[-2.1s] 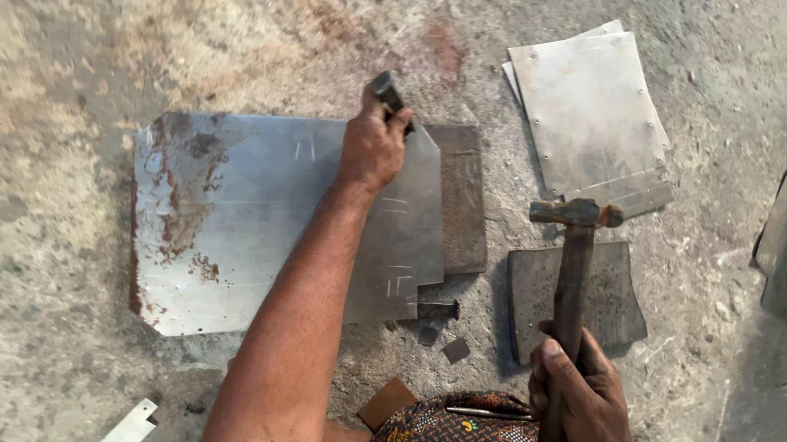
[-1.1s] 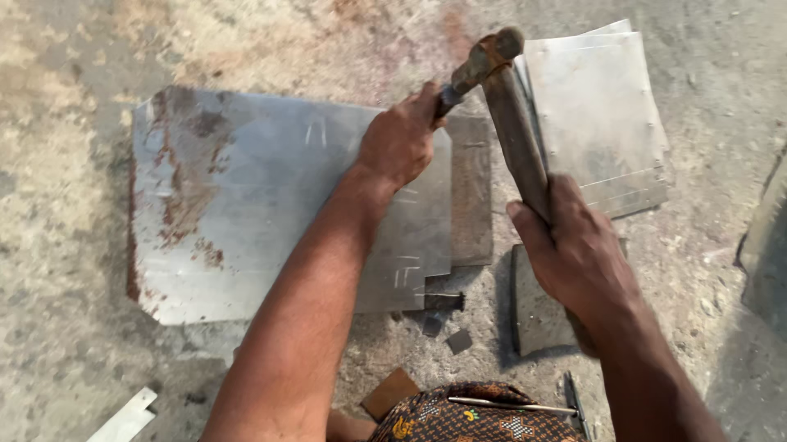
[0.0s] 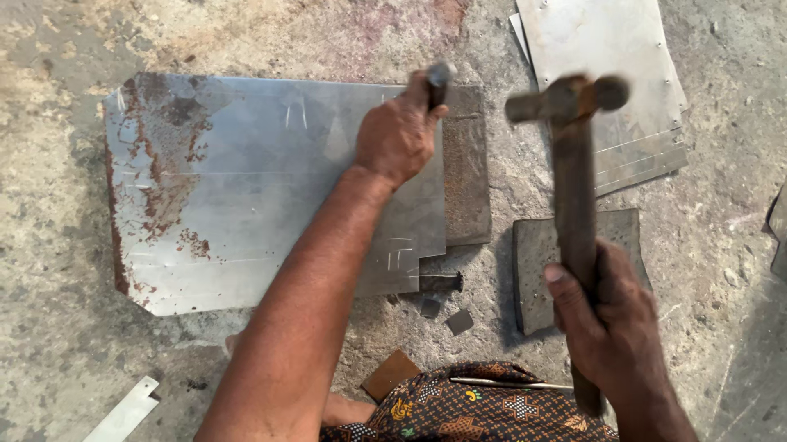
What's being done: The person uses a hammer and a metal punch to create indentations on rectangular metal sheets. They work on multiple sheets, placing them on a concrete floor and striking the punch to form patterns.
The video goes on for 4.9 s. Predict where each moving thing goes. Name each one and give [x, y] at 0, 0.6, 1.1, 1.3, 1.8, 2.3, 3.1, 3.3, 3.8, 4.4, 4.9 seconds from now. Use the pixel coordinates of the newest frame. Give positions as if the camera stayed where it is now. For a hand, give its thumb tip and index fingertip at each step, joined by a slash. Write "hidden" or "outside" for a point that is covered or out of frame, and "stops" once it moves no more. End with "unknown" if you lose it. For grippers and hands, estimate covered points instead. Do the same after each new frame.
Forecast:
ball-peen hammer with wooden handle: [575, 209] [570, 257] [591, 254] [610, 251] [609, 250] [606, 249] [571, 257] [554, 265] [551, 266] [504, 279] [570, 249]
pointed steel punch: [435, 88] [417, 157] [411, 95] [442, 151] [434, 151] [434, 152] [387, 193] [394, 204] [398, 206] [420, 218] [410, 163]
left hand: [437, 103]/[427, 73] [434, 162]/[421, 139] [432, 107]/[422, 97] [454, 165]/[443, 132] [450, 165]/[432, 137] [449, 166]/[434, 142] [406, 206]/[399, 197] [411, 218]/[405, 205] [411, 221]/[405, 202] [412, 225]/[419, 199] [425, 179]/[417, 153]
right hand: [554, 267]/[561, 263] [564, 314]/[578, 297] [579, 308]/[591, 293] [596, 307]/[603, 294] [596, 314]/[604, 292] [593, 312]/[603, 295] [568, 317]/[585, 292] [554, 319]/[571, 294] [548, 320]/[566, 299] [517, 331]/[539, 308] [565, 308]/[584, 287]

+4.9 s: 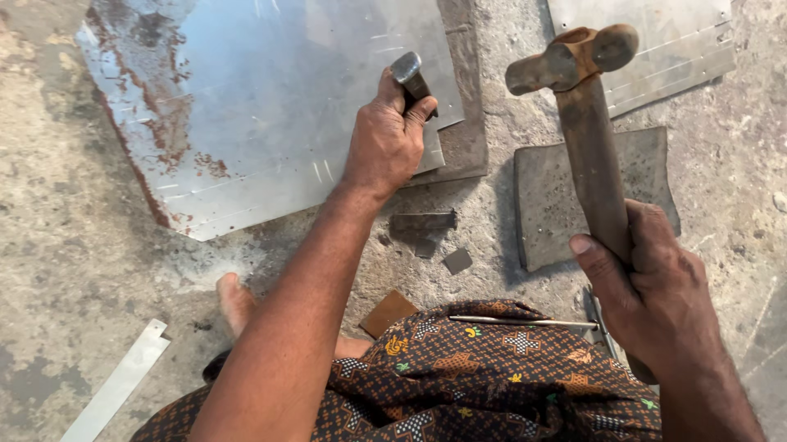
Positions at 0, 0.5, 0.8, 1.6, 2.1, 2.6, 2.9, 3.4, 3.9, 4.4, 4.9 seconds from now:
ball-peen hammer with wooden handle: [596, 172] [590, 172] [576, 156] [577, 140] [566, 118] [645, 114] [676, 287] [639, 295] [639, 288] [636, 292] [728, 254]
pointed steel punch: [414, 83] [426, 82] [452, 90] outside outside outside [414, 117] [412, 297] stops
flat steel chisel: [423, 222] [423, 222] [423, 222] [423, 222] [423, 222] [423, 222] [421, 212] [418, 195] [415, 177] [337, 49] [356, 45]
left hand: [430, 101]/[420, 70] [435, 100]/[429, 61] [444, 103]/[441, 81] outside outside outside [444, 230]/[462, 198] [422, 233]/[430, 228] [401, 163]/[404, 146] [356, 58]/[345, 39] [363, 61]/[354, 38]
right hand: [583, 240]/[611, 216] [577, 239]/[603, 213] [556, 230]/[596, 203] [559, 200]/[583, 177] [551, 175]/[570, 165] [617, 193]/[653, 182] [656, 325]/[684, 321] [620, 331]/[640, 314] [613, 323]/[634, 301] [607, 337]/[607, 322] [658, 314]/[678, 297]

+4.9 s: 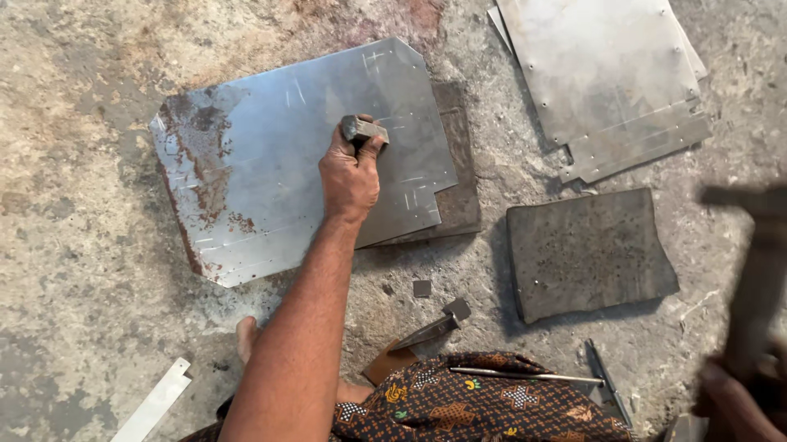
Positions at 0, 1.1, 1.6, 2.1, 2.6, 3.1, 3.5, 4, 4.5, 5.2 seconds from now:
ball-peen hammer with wooden handle: [756, 295] [471, 152] [526, 160] [518, 185] [465, 163] [526, 193] [460, 181] [530, 192] [466, 191] [510, 188]
flat steel chisel: [364, 130] [376, 130] [362, 137] [366, 141] [366, 137] [369, 146] [377, 153] [365, 154] [382, 161] [374, 165]
left hand: [377, 138]/[370, 122] [388, 141]/[377, 123] [376, 141]/[368, 128] [383, 147]/[376, 134] [385, 152]/[375, 139] [388, 155]/[381, 145] [393, 155]/[381, 140] [381, 160]/[373, 148] [390, 167]/[384, 153] [396, 175]/[388, 169]
right hand: [691, 360]/[713, 343] [508, 218]/[519, 197] [545, 240]/[562, 218] [539, 255]/[553, 229] [505, 226]/[522, 208] [544, 259]/[564, 246] [501, 235]/[516, 223] [544, 263]/[569, 248] [506, 240]/[522, 238] [538, 275]/[553, 247]

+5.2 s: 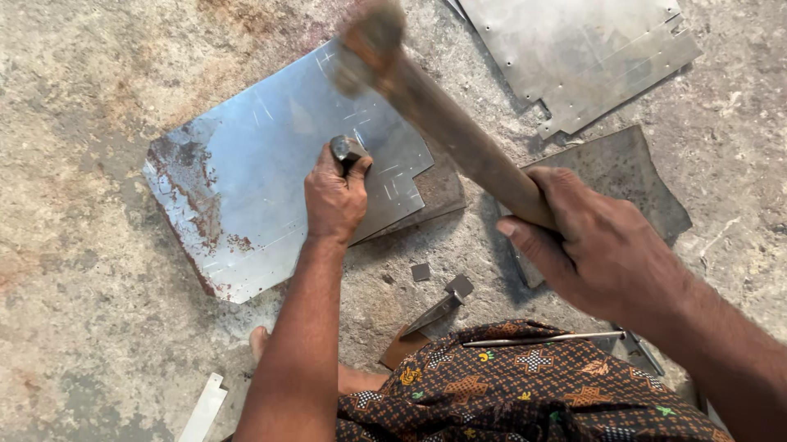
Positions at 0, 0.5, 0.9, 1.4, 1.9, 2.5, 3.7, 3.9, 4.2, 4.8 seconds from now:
ball-peen hammer with wooden handle: [467, 145] [478, 143] [482, 162] [461, 157] [480, 174] [433, 179] [479, 162] [487, 171] [490, 165] [452, 163]
flat steel chisel: [346, 152] [336, 153] [347, 158] [347, 160] [347, 166] [351, 171] [332, 159] [325, 143] [329, 144] [342, 135]
left hand: [369, 158]/[360, 153] [352, 159]/[341, 148] [367, 163]/[358, 154] [365, 166]/[354, 153] [368, 170]/[359, 161] [369, 174]/[354, 156] [349, 162]/[338, 149] [342, 147]/[331, 136] [345, 148]/[336, 135] [362, 140]/[346, 129]
right hand: [511, 230]/[528, 196] [513, 217]/[535, 208] [517, 234]/[537, 215] [505, 212]/[525, 202] [513, 241]/[537, 225] [487, 227]/[510, 222] [504, 243]/[525, 230] [510, 241]/[526, 220] [513, 236]/[529, 212] [494, 244]/[513, 213]

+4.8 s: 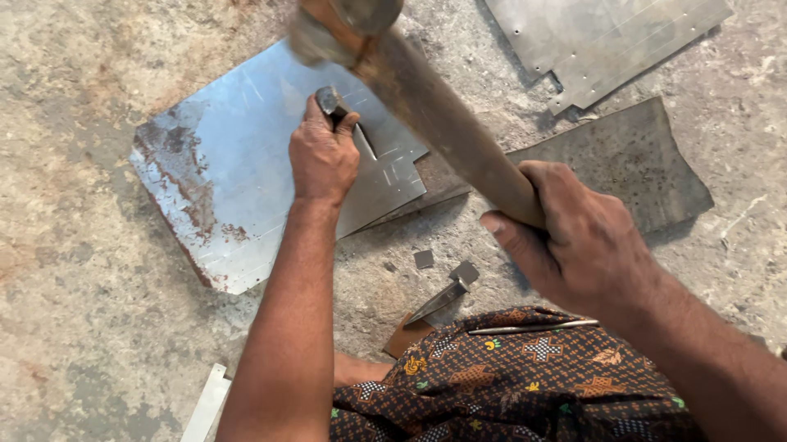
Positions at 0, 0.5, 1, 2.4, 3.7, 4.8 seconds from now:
ball-peen hammer with wooden handle: [449, 135] [454, 121] [407, 124] [401, 137] [427, 182] [428, 204]
flat steel chisel: [332, 107] [330, 119] [343, 120] [342, 130] [117, 195] [242, 149]
left hand: [354, 112]/[336, 100] [350, 126]/[335, 116] [361, 131]/[346, 114] [360, 128]/[351, 112] [141, 189]/[127, 193] [256, 149]/[248, 137]
right hand: [494, 222]/[515, 188] [487, 204]/[512, 197] [473, 208]/[499, 198] [472, 203]/[498, 192] [456, 232]/[480, 218] [435, 273]/[459, 273]

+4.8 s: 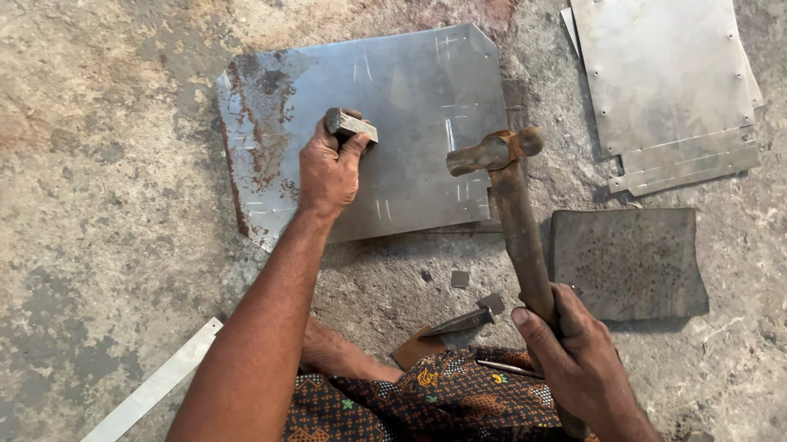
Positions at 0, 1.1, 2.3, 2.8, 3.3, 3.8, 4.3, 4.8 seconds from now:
ball-peen hammer with wooden handle: [525, 246] [455, 169] [473, 171] [530, 234] [536, 230] [539, 227] [531, 204] [597, 186]
flat steel chisel: [350, 126] [372, 124] [378, 135] [230, 121] [333, 103] [405, 127] [419, 137] [424, 142]
large rust-stained metal sheet: [364, 135] [364, 135] [364, 135] [365, 134] [421, 134] stops
left hand: [366, 132]/[361, 118] [386, 135]/[372, 120] [386, 138]/[378, 124] [248, 117]/[237, 115] [347, 108]/[339, 93] [420, 137]/[415, 124] [427, 151]/[427, 133] [431, 156]/[422, 139]
right hand: [518, 308]/[529, 315] [482, 223]/[510, 215] [500, 227]/[521, 224] [531, 282]/[547, 291] [534, 277]/[547, 289] [538, 277]/[549, 277] [538, 269]/[549, 260] [545, 242]/[558, 233]

